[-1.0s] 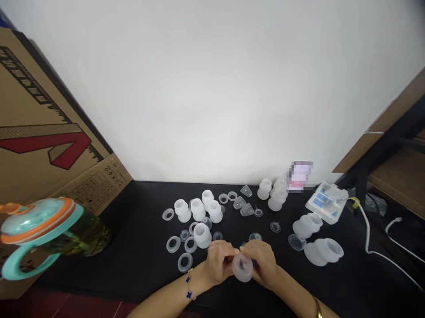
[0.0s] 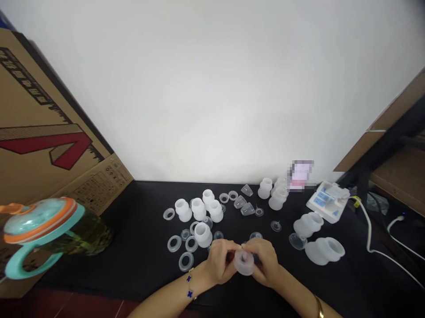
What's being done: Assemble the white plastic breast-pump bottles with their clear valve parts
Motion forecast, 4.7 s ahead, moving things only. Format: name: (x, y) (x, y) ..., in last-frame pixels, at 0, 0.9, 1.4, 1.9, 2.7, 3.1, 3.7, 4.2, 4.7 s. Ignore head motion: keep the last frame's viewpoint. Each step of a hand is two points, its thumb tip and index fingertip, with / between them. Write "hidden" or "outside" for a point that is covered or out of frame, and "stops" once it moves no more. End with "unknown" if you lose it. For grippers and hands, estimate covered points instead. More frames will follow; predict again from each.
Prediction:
clear round plastic valve assembly: (244, 262) (239, 232) (242, 231) (240, 231) stops
left hand: (239, 260)/(240, 249) (239, 235)/(232, 239) (244, 234)/(240, 238) (238, 227)/(237, 238) (239, 230)/(237, 231) (240, 230)/(240, 233) (239, 230)/(239, 234) (240, 231)/(238, 236) (240, 232)/(236, 238)
right hand: (248, 259)/(241, 249) (238, 235)/(239, 230) (242, 229)/(240, 227) (243, 227)/(239, 226) (241, 232)/(240, 223) (241, 232)/(239, 223) (241, 232)/(239, 231) stops

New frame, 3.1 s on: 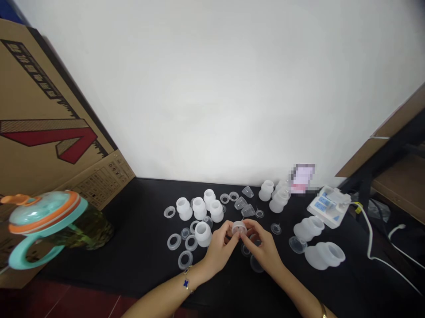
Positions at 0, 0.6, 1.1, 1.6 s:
right hand: (241, 233)/(240, 224) (241, 233)/(239, 232) stops

